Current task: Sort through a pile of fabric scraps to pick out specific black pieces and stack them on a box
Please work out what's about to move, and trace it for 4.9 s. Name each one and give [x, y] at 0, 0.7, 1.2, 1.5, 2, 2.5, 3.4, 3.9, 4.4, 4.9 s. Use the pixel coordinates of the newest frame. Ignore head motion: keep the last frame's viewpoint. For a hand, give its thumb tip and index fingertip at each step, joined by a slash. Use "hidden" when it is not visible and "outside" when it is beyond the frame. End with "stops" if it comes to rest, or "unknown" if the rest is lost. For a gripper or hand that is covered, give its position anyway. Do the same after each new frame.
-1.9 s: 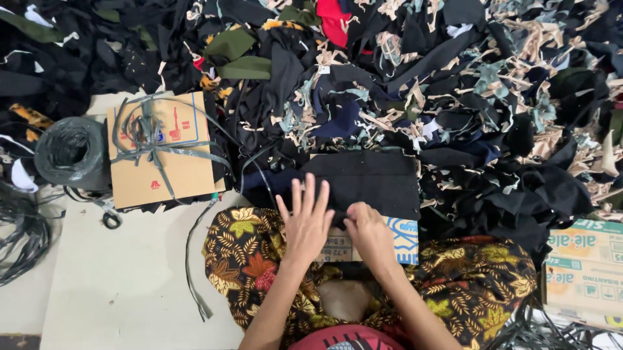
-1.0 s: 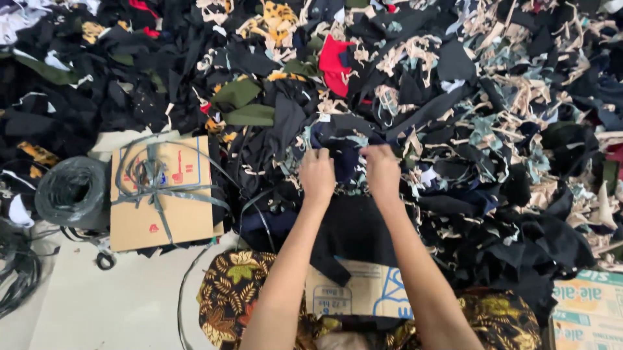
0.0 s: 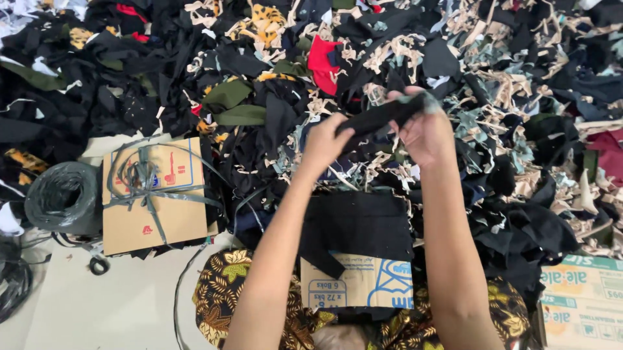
wide black fabric piece: [380, 116] [359, 144] [371, 146] [377, 223] [362, 272] [361, 262] [366, 286] stops
left hand: [354, 132]/[350, 122] [348, 138]/[343, 81] [299, 154]/[327, 150] [321, 239]/[327, 228] [327, 282]/[315, 276] [327, 275]/[329, 279] [341, 299]/[323, 267] [350, 303]/[335, 267] stops
right hand: [419, 93]/[409, 89] [382, 129]/[383, 102] [393, 133]/[385, 111] [411, 235]/[413, 202] [409, 283]/[412, 262] [403, 281]/[408, 238] [417, 269]/[428, 251] [411, 245]/[416, 236] [417, 253]/[419, 242] [409, 254]/[410, 246]

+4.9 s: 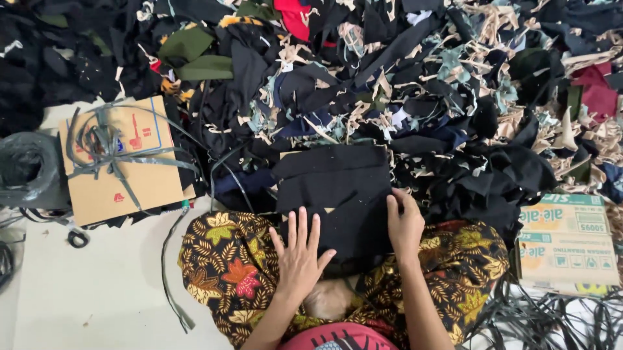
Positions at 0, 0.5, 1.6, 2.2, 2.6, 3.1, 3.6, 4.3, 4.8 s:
wide black fabric piece: [349, 227] [342, 241] stops
bunch of beige and teal scraps: hidden hidden [293, 118] [293, 118] [293, 118] [293, 118] [301, 104] [306, 105] [280, 111]
left hand: [335, 250]/[316, 215] [338, 222]/[321, 189] [319, 198]/[310, 172] [334, 185]/[325, 158] [332, 178]/[322, 154] [328, 89]/[334, 69] [303, 139]/[303, 131] [287, 124]/[290, 112] [269, 124]/[269, 113]
right hand: [392, 198]/[393, 191] [375, 189]/[386, 169] [346, 190]/[353, 166] [345, 179]/[351, 154] [342, 177]/[350, 153] [336, 109]/[329, 98] [347, 90]/[338, 85] [341, 99]/[336, 95] [288, 129]/[282, 110]

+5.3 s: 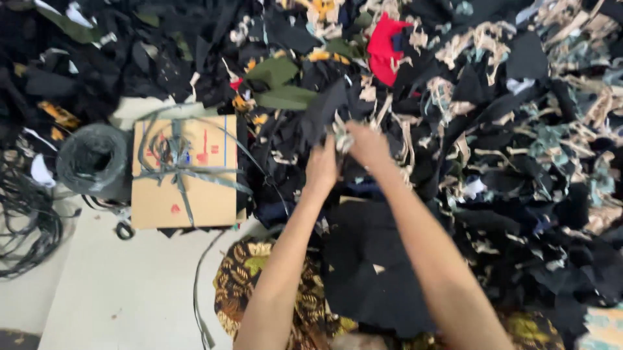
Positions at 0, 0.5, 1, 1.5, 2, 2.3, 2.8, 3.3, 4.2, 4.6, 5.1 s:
bunch of beige and teal scraps: [340, 136] [363, 100] [428, 185] [383, 276] [395, 279] [403, 285] [409, 272] [412, 274] [412, 254] [407, 258] [401, 255]
olive green and black scrap: hidden hidden [400, 122] [359, 256] [366, 240] [380, 244] [432, 237] [497, 265] [402, 265] [396, 264] [382, 244]
left hand: [340, 162]/[332, 135] [331, 89]/[337, 83] [420, 175]/[411, 154] [368, 288]/[372, 272] [388, 277]/[384, 263] [390, 277]/[386, 265] [353, 296]/[367, 260] [388, 257]/[384, 237] [398, 292]/[418, 274] [390, 310]/[409, 272] [367, 248]/[360, 246]
right hand: [349, 142]/[345, 132] [393, 108]/[380, 86] [444, 188]/[431, 160] [412, 299]/[395, 264] [396, 251]/[405, 229] [401, 254]/[409, 242] [436, 246]/[458, 232] [499, 280]/[526, 274] [416, 326]/[427, 311] [449, 293]/[440, 269] [410, 293]/[418, 266]

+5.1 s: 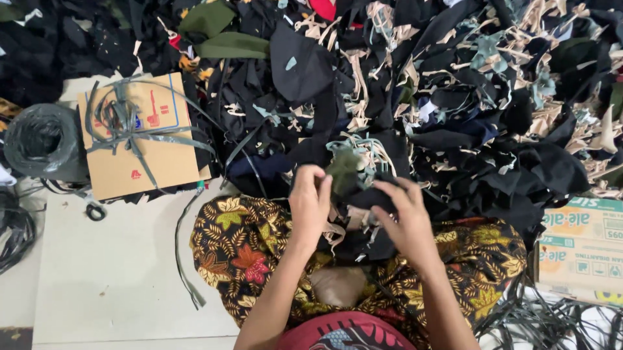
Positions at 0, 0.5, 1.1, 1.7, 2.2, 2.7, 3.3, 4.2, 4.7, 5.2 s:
bunch of beige and teal scraps: [363, 180] [364, 181] [364, 181] [361, 184] [361, 189] [362, 194] [358, 201] [364, 209] [367, 213] [377, 211]
olive green and black scrap: [343, 170] [341, 157] [341, 157] [341, 161] [329, 163] stops
left hand: [328, 176]/[322, 176] [361, 190]/[339, 163] [365, 199]/[349, 167] [336, 183]/[334, 154] [349, 224]/[339, 198] [342, 188]/[331, 166] [336, 223]/[339, 170] [336, 249]/[340, 245] [348, 228]/[346, 226] [378, 222]/[365, 184]
right hand: [374, 210]/[377, 183] [359, 186]/[361, 169] [309, 73]/[297, 58] [361, 229]/[364, 193] [380, 245]/[362, 234] [381, 195]/[381, 186] [365, 183]/[360, 180] [372, 250]/[390, 221] [381, 229]/[382, 222] [381, 178]/[386, 169]

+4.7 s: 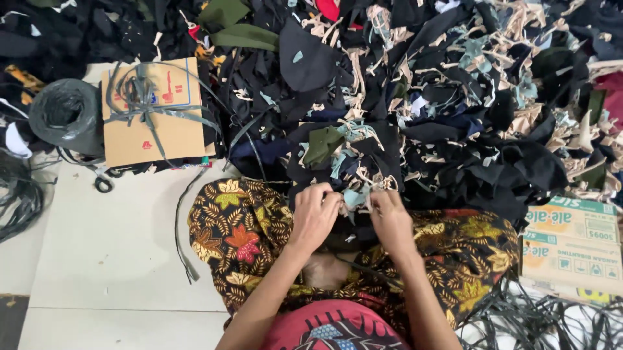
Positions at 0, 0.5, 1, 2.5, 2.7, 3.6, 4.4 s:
rounded black fabric piece: hidden hidden hidden [373, 69] [378, 75] [382, 59] [383, 70]
left hand: [340, 202]/[338, 200] [367, 198]/[357, 161] [363, 186]/[347, 150] [364, 82]/[349, 47] [361, 58]/[354, 52] [286, 59]/[277, 39] [334, 138]/[348, 136]
right hand: [371, 209]/[372, 201] [372, 157]/[377, 150] [358, 166]/[362, 139] [383, 48]/[386, 26] [390, 39]/[395, 15] [401, 40]/[397, 32] [379, 136]/[372, 124]

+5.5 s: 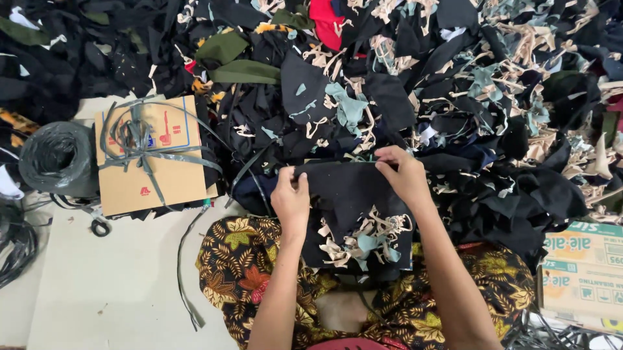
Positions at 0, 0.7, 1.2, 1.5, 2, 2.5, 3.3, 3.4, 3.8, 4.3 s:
navy fabric scrap: hidden [345, 147] [345, 147] [349, 142] [355, 96] [340, 131] [349, 137] stops
small black fabric piece: hidden hidden hidden hidden hidden hidden [346, 113] [349, 126] [345, 165] [323, 215]
left hand: [303, 175]/[296, 171] [347, 200]/[343, 174] [350, 202]/[346, 174] [350, 185]/[346, 166] [328, 122]/[317, 110] [331, 132]/[318, 126] [329, 111]/[327, 104] [341, 113]/[343, 102] [343, 179]/[341, 159] [341, 250]/[343, 235]
right hand: [378, 165]/[376, 153] [352, 206]/[352, 177] [355, 205]/[353, 178] [357, 151]/[350, 130] [360, 82]/[360, 74] [375, 137]/[375, 132] [376, 89]/[358, 106] [387, 92]/[353, 114] [359, 159]/[353, 126] [332, 186]/[323, 200]

